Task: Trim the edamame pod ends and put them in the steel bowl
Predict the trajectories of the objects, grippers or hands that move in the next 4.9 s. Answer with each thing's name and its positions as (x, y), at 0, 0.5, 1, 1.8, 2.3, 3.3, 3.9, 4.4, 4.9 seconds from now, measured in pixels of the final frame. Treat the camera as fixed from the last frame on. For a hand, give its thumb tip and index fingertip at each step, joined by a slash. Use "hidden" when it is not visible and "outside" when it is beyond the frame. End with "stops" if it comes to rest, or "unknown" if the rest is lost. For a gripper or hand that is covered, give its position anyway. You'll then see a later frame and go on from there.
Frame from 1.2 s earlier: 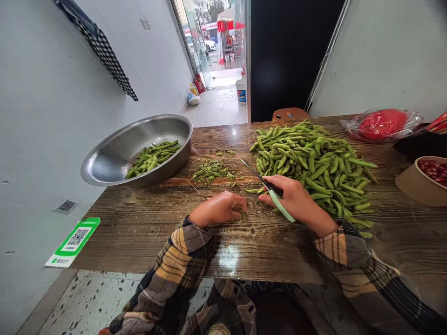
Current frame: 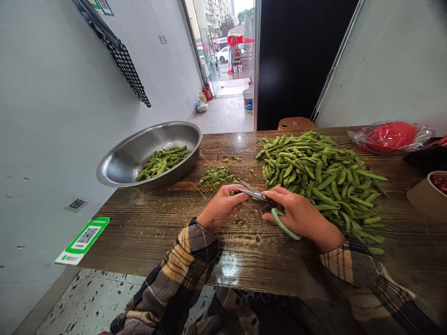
scissors with mint green handles: (270, 203) (275, 198) (267, 202) (267, 203) (273, 191) (305, 175) (316, 169) (308, 171) (313, 165)
small handful of edamame pods: (234, 194) (231, 191) (234, 202) (235, 203) (233, 197) hidden hidden hidden hidden
left hand: (252, 196)/(252, 196) (242, 185)/(241, 183) (248, 189)/(243, 191) (249, 188)/(242, 192) (240, 187)/(241, 188) (210, 180)/(210, 172) (220, 182)/(212, 166) (292, 187)/(297, 175) unknown
right hand: (264, 215)/(259, 197) (265, 207)/(264, 191) (261, 218)/(256, 195) (261, 213)/(258, 195) (266, 201)/(266, 186) (292, 177)/(290, 166) (303, 170)/(302, 159) (296, 172)/(298, 158) (300, 168)/(304, 153)

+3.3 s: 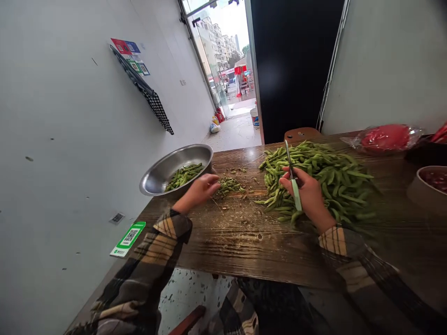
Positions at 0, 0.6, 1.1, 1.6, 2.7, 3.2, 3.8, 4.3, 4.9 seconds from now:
scissors with mint green handles: (292, 177) (299, 170) (291, 172) (294, 168) (278, 187) (273, 196) (268, 200) (268, 202) (272, 198)
bunch of green edamame pods: hidden hidden hidden hidden (253, 194) (244, 186) (241, 192) (242, 195) (241, 186)
left hand: (219, 186)/(219, 180) (229, 189)/(222, 176) (288, 189)/(292, 178) unknown
right hand: (280, 178)/(281, 170) (287, 172)/(289, 164) (281, 174)/(283, 163) (283, 171)/(286, 159) (268, 191)/(268, 180) (265, 201)/(266, 188) (263, 211)/(260, 194) (262, 210)/(260, 197) (264, 204)/(263, 190)

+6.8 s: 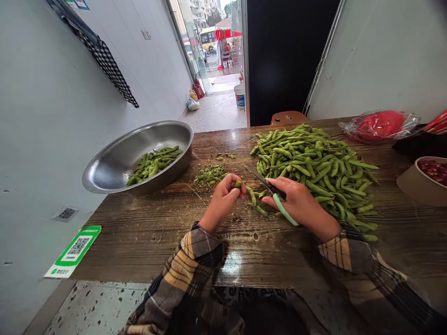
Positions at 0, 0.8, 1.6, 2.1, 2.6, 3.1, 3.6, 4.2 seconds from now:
bunch of green edamame pods: (238, 184) (232, 182) (238, 188) (239, 190) (229, 179) (227, 180) (229, 179) hidden
green edamame pod: (252, 195) (243, 177) hidden hidden hidden hidden hidden hidden
left hand: (242, 190)/(244, 188) (243, 184)/(241, 184) (250, 190)/(251, 188) (251, 190)/(252, 189) (239, 181)/(235, 182) (238, 180)/(232, 180) (236, 180)/(232, 180) (259, 212)/(262, 212)
right hand: (263, 199)/(261, 183) (264, 197)/(264, 179) (259, 207)/(257, 183) (260, 206)/(258, 187) (262, 202)/(260, 186) (259, 206)/(259, 186) (261, 205)/(258, 190) (265, 195)/(265, 180)

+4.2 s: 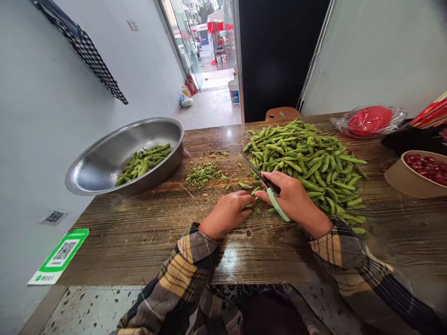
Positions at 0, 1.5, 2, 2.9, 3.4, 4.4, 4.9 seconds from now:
scissors with mint green handles: (267, 185) (260, 194) (262, 194) (262, 192) (270, 181) (262, 193) (260, 195)
bunch of green edamame pods: hidden (229, 190) (226, 186) (220, 184) (222, 181) (220, 184) (225, 187)
green edamame pod: (245, 186) (245, 186) (245, 186) (245, 186) (245, 186) (235, 183) hidden
left hand: (252, 210)/(255, 210) (245, 190)/(246, 188) (241, 187)/(238, 188) (233, 181)/(229, 182) (236, 181)/(235, 181) (236, 182)/(236, 181) (243, 188)/(242, 184)
right hand: (257, 192)/(257, 178) (253, 207)/(250, 187) (255, 204)/(252, 190) (252, 202)/(251, 188) (259, 186)/(259, 177) (252, 206)/(250, 184) (251, 212)/(248, 186)

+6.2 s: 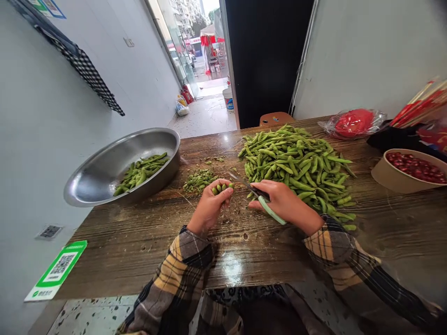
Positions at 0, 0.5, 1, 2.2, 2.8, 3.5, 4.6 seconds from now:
scissors with mint green handles: (258, 195) (254, 196) (257, 197) (277, 175) (268, 180) (262, 196) (255, 203)
left hand: (235, 190)/(231, 188) (230, 188)/(226, 186) (234, 190)/(231, 189) (262, 189)/(262, 185) (232, 190)/(231, 191) (228, 191)/(224, 189) (237, 198)/(236, 198)
right hand: (250, 206)/(247, 190) (247, 211)/(244, 190) (249, 208)/(246, 193) (263, 178)/(262, 166) (257, 187)/(256, 178) (251, 203)/(249, 188) (249, 214)/(245, 204)

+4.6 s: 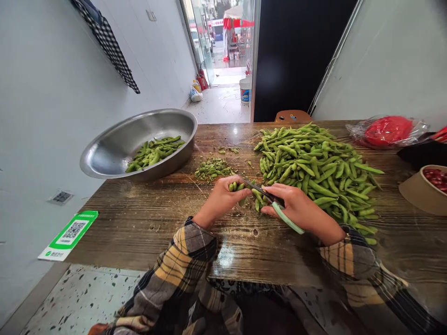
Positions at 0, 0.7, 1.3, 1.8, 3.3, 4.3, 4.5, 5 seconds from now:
scissors with mint green handles: (270, 198) (275, 194) (269, 192) (270, 190) (272, 190) (269, 192) (267, 191) (274, 185)
bunch of green edamame pods: (236, 186) (226, 180) (226, 184) (235, 189) (234, 187) (225, 185) (227, 188) (214, 185)
left hand: (253, 191)/(251, 191) (240, 177)/(236, 177) (235, 175)/(233, 171) (250, 184)/(248, 182) (252, 184)/(249, 182) (245, 187)/(242, 187) (249, 191)/(245, 191) (235, 188)/(230, 188)
right hand: (263, 209)/(259, 198) (264, 205)/(262, 191) (260, 205)/(260, 180) (260, 201)/(262, 177) (262, 201)/(263, 180) (265, 204)/(264, 189) (262, 205)/(263, 187) (267, 195)/(267, 181)

